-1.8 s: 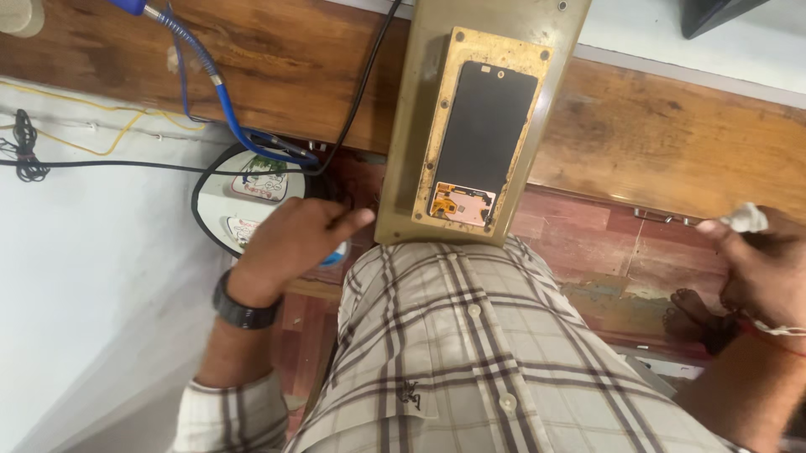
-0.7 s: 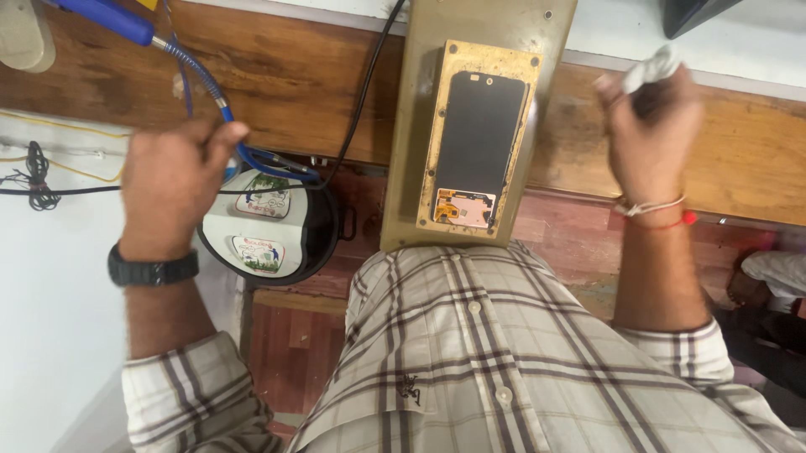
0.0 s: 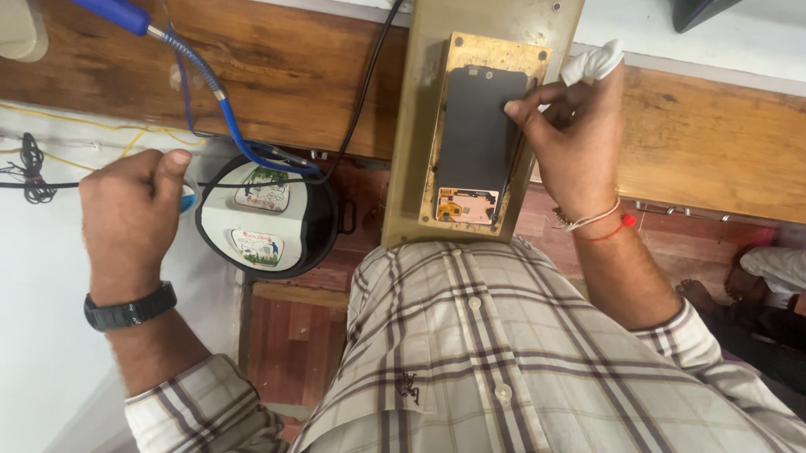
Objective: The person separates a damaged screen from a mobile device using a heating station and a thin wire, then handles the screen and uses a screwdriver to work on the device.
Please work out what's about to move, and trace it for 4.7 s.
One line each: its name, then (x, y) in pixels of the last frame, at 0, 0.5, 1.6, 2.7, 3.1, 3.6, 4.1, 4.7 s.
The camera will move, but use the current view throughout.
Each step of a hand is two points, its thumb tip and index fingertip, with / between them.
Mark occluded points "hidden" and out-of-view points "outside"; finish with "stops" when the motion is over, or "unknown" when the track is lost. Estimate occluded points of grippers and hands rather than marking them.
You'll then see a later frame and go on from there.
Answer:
black phone display panel: (480, 145) (476, 133) (491, 179) (518, 187) (527, 189) (618, 135) (648, 138) (615, 135)
wire spool with blue label: (186, 198) (183, 208) (417, 257) (439, 268) (442, 275) (475, 263) hidden hidden
white cloth wipe: (593, 63) (607, 38) (623, 228) (617, 155) (631, 157) (763, 111) (722, 80) (668, 86)
left hand: (186, 158)/(168, 186) (178, 165)/(160, 198) (452, 192)/(452, 198) (479, 211)/(474, 206) (485, 217)/(481, 208) (526, 211)/(516, 213) (599, 227)/(578, 223) (526, 178)/(505, 179)
right hand: (516, 103)/(575, 71) (522, 89)/(602, 28) (551, 233)/(583, 202) (544, 204)/(587, 154) (551, 209)/(598, 154) (647, 168)/(729, 109) (664, 140)/(719, 64) (635, 129)/(657, 75)

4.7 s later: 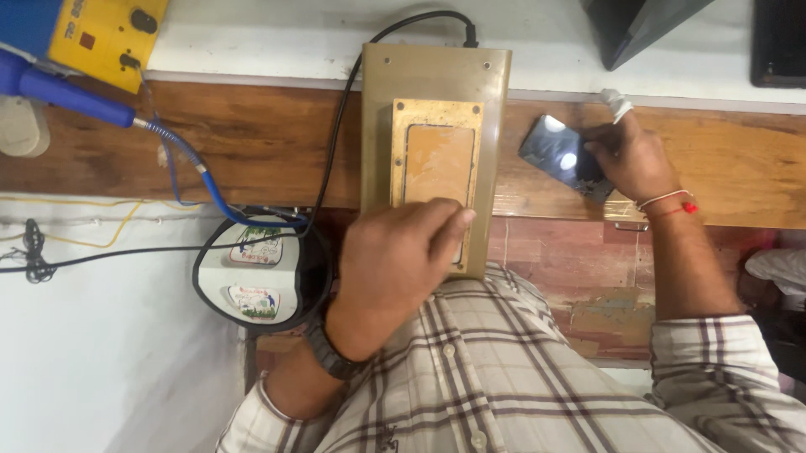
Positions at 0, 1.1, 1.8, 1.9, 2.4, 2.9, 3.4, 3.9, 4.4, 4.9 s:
black phone display panel: (568, 159) (552, 155) stops
wire spool with blue label: hidden (103, 391) (342, 346) (377, 340) (357, 299) (346, 278) (360, 273) (341, 271) (350, 272) (358, 275)
white cloth wipe: (616, 104) hidden (457, 298) (455, 305) (441, 300) (451, 289) (454, 288) (457, 295) (474, 291) (528, 270)
left hand: (472, 218)/(456, 219) (137, 334)/(143, 319) (414, 329)/(402, 311) (406, 356)/(402, 311) (369, 308)/(357, 270) (350, 280)/(348, 236) (371, 300)/(366, 222) (354, 298)/(326, 205) (363, 281)/(333, 229) (384, 295)/(369, 249)
right hand: (593, 146)/(604, 95) (714, 185)/(724, 162) (450, 321)/(458, 315) (456, 322)/(459, 322) (444, 323)/(445, 310) (456, 305)/(447, 296) (459, 306)/(448, 294) (466, 313)/(453, 300) (474, 306)/(470, 294) (515, 276)/(511, 262)

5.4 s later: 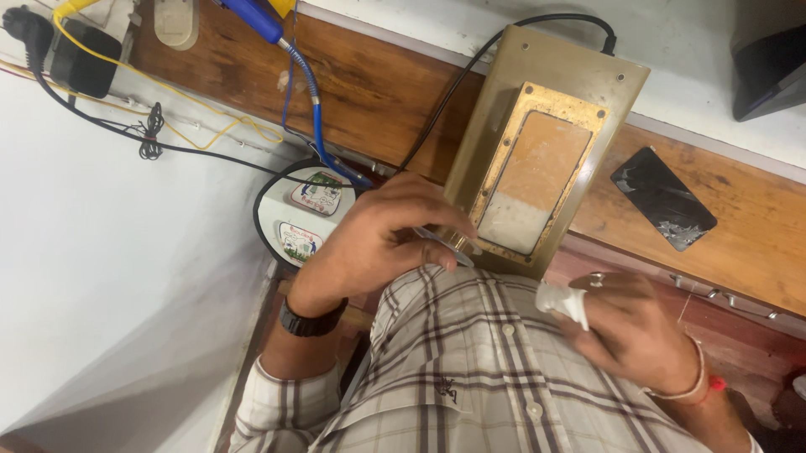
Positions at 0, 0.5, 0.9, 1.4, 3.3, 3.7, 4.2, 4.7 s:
white cloth wipe: (562, 302) (535, 289) (537, 296) (531, 294) (507, 276) (462, 306) (475, 314) (491, 310)
left hand: (458, 269)/(471, 231) (478, 269)/(483, 226) (459, 248)/(449, 189) (469, 254)/(473, 207) unknown
right hand: (559, 319)/(562, 311) (531, 311)/(528, 293) (533, 317)/(525, 294) (525, 315)/(521, 293) (522, 304)/(504, 287) (510, 368)/(495, 339) (512, 348)/(513, 333) (531, 325)/(543, 297)

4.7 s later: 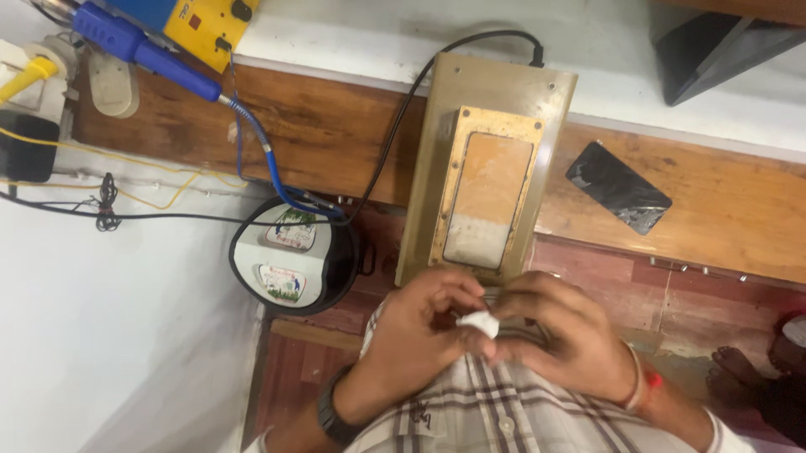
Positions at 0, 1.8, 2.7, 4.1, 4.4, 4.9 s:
white cloth wipe: (479, 323) (707, 178) stops
left hand: (487, 344)/(478, 299) (201, 282)/(167, 260) (392, 251)/(403, 246) (395, 241)/(405, 241) (398, 245)/(407, 248) (398, 245)/(400, 258)
right hand: (506, 342)/(511, 312) (742, 228)/(740, 229) (563, 245)/(565, 236) stops

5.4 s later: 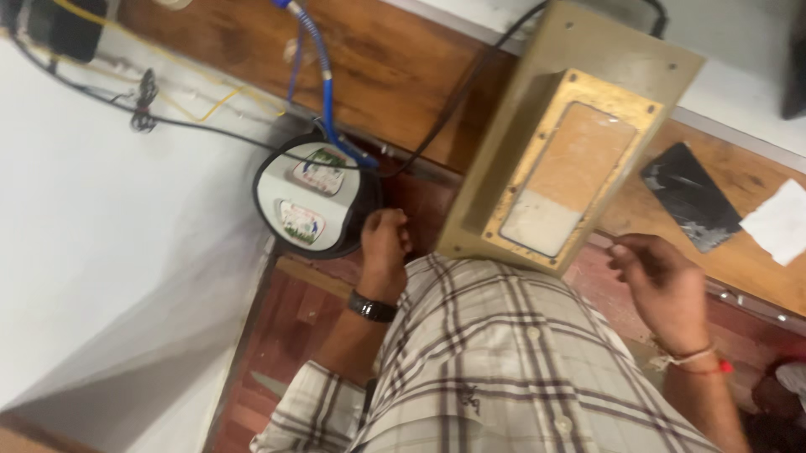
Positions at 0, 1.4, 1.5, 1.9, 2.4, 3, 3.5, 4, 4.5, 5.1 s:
olive and gold heating station: (567, 145) (497, 130) (506, 122) (521, 121) (536, 108) stops
clear phone front glass: (567, 181) (567, 181) (567, 181) (567, 181) (567, 181) (529, 97) (572, 120) (575, 133) (569, 137) (566, 132)
perforated translucent silicone mat: hidden hidden hidden hidden hidden (565, 103) (601, 119) (608, 124) (596, 138) (597, 135)
left hand: (398, 215)/(399, 214) (416, 140)/(428, 142) (424, 139)/(435, 146) (441, 134)/(453, 164) (403, 146)/(411, 164) (450, 124)/(447, 125) (562, 102)/(591, 62) (556, 123)/(568, 108) (545, 123)/(573, 102) (544, 116)/(577, 94)
right hand: (619, 254)/(617, 244) (690, 201)/(692, 177) (673, 216)/(674, 199) (635, 240)/(634, 230) (571, 147)/(631, 80) (565, 146)/(624, 83) (608, 145)/(653, 101) (651, 148)/(638, 125) (648, 154)/(631, 134) (677, 230)/(728, 187)

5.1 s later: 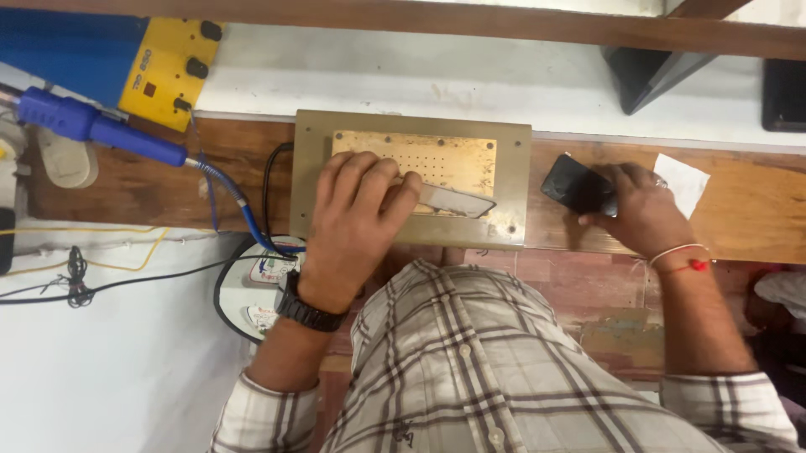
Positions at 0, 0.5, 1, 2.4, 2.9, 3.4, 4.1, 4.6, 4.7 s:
black phone display panel: (587, 190) (584, 194) (606, 189) (399, 168) stops
clear phone front glass: (431, 195) (427, 197) (388, 198) (341, 322) (309, 282) (267, 310) (285, 305) (305, 330) (319, 325)
perforated translucent silicone mat: (446, 199) (440, 197) (406, 194) (415, 294) (500, 53) stops
left hand: (398, 198)/(410, 178) (398, 201)/(406, 184) (395, 208)/(397, 194) (338, 333)/(356, 293) (293, 306)/(331, 263) (272, 301)/(333, 239) (235, 281)/(294, 256) (328, 258)/(348, 236) (343, 254)/(362, 236)
right hand: (581, 219)/(603, 168) (591, 210)/(611, 174) (647, 189)/(583, 175) (409, 257)/(392, 248) (601, 66)/(605, 53) (550, 142)/(544, 134) (426, 229)/(418, 201) (460, 259)/(389, 260) (465, 234)/(384, 265)

